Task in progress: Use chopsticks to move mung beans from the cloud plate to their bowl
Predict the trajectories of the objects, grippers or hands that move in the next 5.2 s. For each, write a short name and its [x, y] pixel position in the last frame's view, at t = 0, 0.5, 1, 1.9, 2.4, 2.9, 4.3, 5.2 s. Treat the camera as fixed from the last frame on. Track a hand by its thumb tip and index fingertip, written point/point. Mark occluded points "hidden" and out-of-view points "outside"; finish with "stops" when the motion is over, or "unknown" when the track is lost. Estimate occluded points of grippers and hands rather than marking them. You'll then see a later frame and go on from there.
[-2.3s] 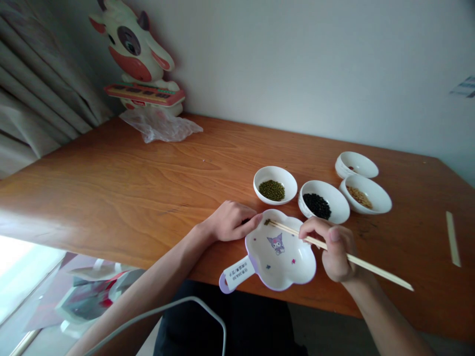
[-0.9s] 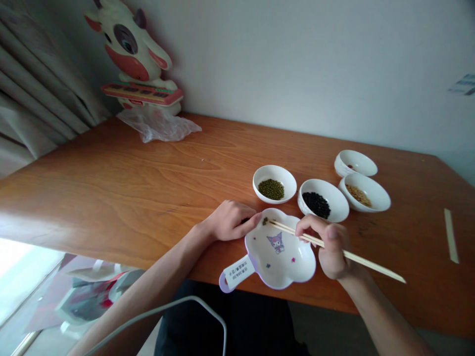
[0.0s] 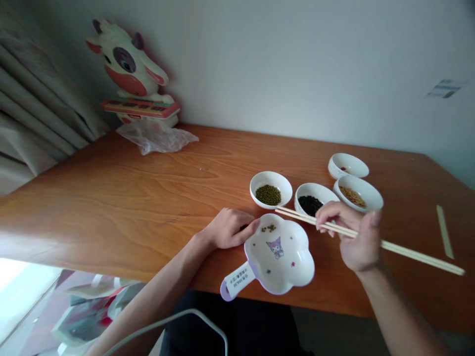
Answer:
pair of wooden chopsticks: [369, 239] [336, 255] [351, 247] [337, 251] [340, 254] [360, 251] [367, 245] [334, 248]
left hand: [260, 225]/[245, 235] [260, 225]/[245, 236] [260, 225]/[245, 236] [259, 225]/[245, 235] [245, 219]/[250, 225] [242, 220]/[241, 232] [245, 225]/[242, 236] [245, 225]/[242, 236]
right hand: [373, 212]/[319, 227] [331, 236]/[303, 248] [352, 222]/[308, 239] [330, 229]/[303, 247] [332, 232]/[305, 248] [361, 224]/[314, 241] [368, 216]/[314, 230] [333, 226]/[302, 247]

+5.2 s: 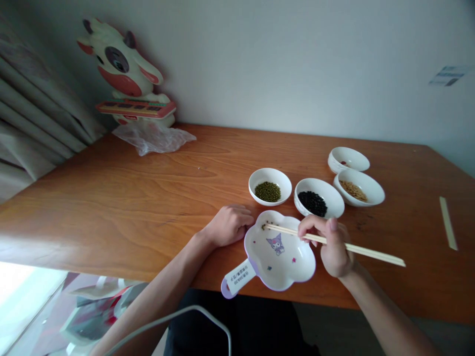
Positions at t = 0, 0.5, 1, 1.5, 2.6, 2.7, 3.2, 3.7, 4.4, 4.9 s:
pair of wooden chopsticks: [335, 243] [332, 244] [351, 237] [334, 252] [331, 252] [331, 253] [337, 257] [332, 252] [356, 248] [337, 250]
right hand: [333, 221]/[302, 242] [324, 223]/[299, 242] [350, 213]/[309, 235] [327, 235]/[300, 249] [320, 233]/[296, 248] [321, 233]/[296, 249] [335, 240]/[300, 251] [323, 233]/[296, 250] [362, 224]/[312, 239] [337, 231]/[302, 245]

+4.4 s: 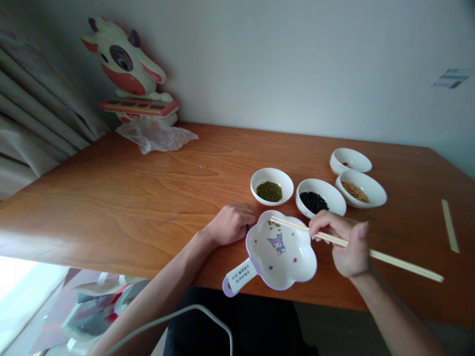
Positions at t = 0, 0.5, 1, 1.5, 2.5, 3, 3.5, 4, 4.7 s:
pair of wooden chopsticks: [357, 248] [338, 250] [366, 225] [371, 263] [396, 266] [410, 269] [384, 260] [366, 262] [357, 261]
left hand: [246, 223]/[244, 233] [246, 223]/[244, 233] [245, 223]/[242, 233] [247, 223]/[242, 233] [240, 263]/[237, 272] [251, 262]/[234, 287] [250, 261]/[232, 286] [250, 259]/[234, 285] [251, 266]/[232, 286]
right hand: [364, 224]/[313, 238] [338, 231]/[303, 245] [380, 198]/[318, 214] [372, 239]/[326, 252] [405, 237]/[344, 249] [420, 237]/[357, 251] [336, 244]/[335, 250] [330, 239]/[322, 254] [350, 243]/[317, 252]

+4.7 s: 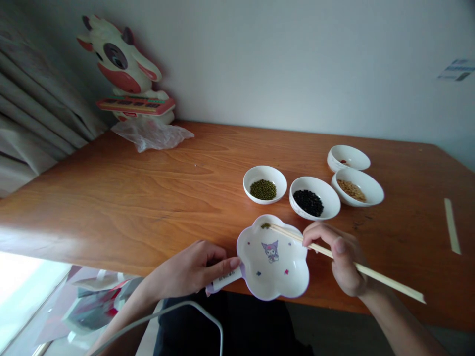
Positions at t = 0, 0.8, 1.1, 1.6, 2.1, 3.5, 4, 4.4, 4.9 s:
pair of wooden chopsticks: [346, 262] [339, 264] [350, 270] [349, 273] [373, 260] [343, 274] [340, 271] [348, 269] [340, 262]
left hand: [239, 264]/[220, 284] [233, 232]/[218, 247] [233, 232]/[219, 247] [233, 233]/[218, 248] [233, 232]/[220, 248] [233, 233]/[220, 248] [233, 232]/[219, 247] [233, 232]/[221, 247] [233, 234]/[226, 246]
right hand: [338, 243]/[307, 251] [330, 248]/[303, 254] [345, 254]/[310, 257] [336, 253]/[309, 262] [373, 235]/[322, 251] [337, 256]/[303, 261] [330, 251]/[304, 262] [348, 246]/[310, 259] [357, 247]/[314, 251]

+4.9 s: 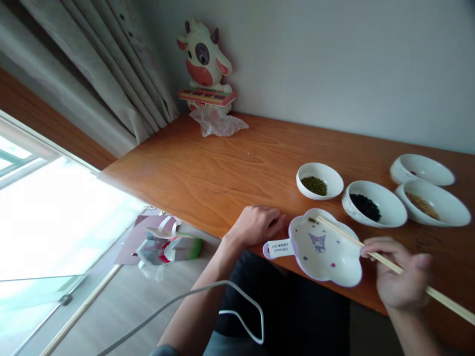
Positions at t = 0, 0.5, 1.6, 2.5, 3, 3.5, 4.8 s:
pair of wooden chopsticks: [399, 270] [417, 293] [396, 283] [398, 273] [445, 296] [410, 282] [385, 273]
left hand: [283, 219]/[272, 228] [279, 214]/[265, 227] [279, 217]/[265, 228] [280, 219]/[266, 230] [283, 233]/[270, 242] [286, 244]/[267, 257] [251, 194]/[249, 213]
right hand: [427, 259]/[366, 254] [403, 264]/[372, 271] [388, 256]/[352, 260] [392, 245]/[351, 253] [436, 260]/[380, 268] [424, 265]/[362, 262] [378, 248]/[347, 255]

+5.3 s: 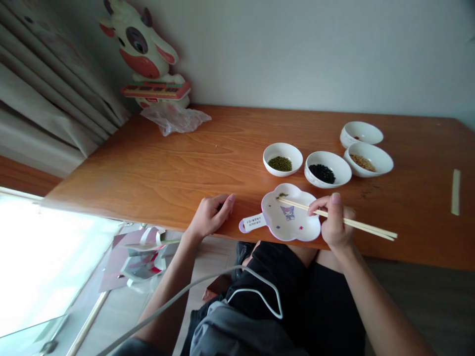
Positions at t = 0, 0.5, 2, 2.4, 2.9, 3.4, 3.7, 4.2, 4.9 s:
pair of wooden chopsticks: [338, 218] [341, 223] [359, 190] [340, 219] [338, 218] [342, 220] [343, 218] [361, 188] [345, 221]
left hand: [236, 198]/[229, 216] [250, 204]/[241, 222] [251, 207]/[241, 223] stops
right hand: [335, 197]/[310, 214] [352, 209]/[313, 219] [385, 167]/[326, 182] [347, 204]/[310, 215] [343, 203]/[309, 214] [354, 206]/[312, 217] [354, 203]/[313, 217] [393, 166]/[328, 181] [358, 206]/[315, 219]

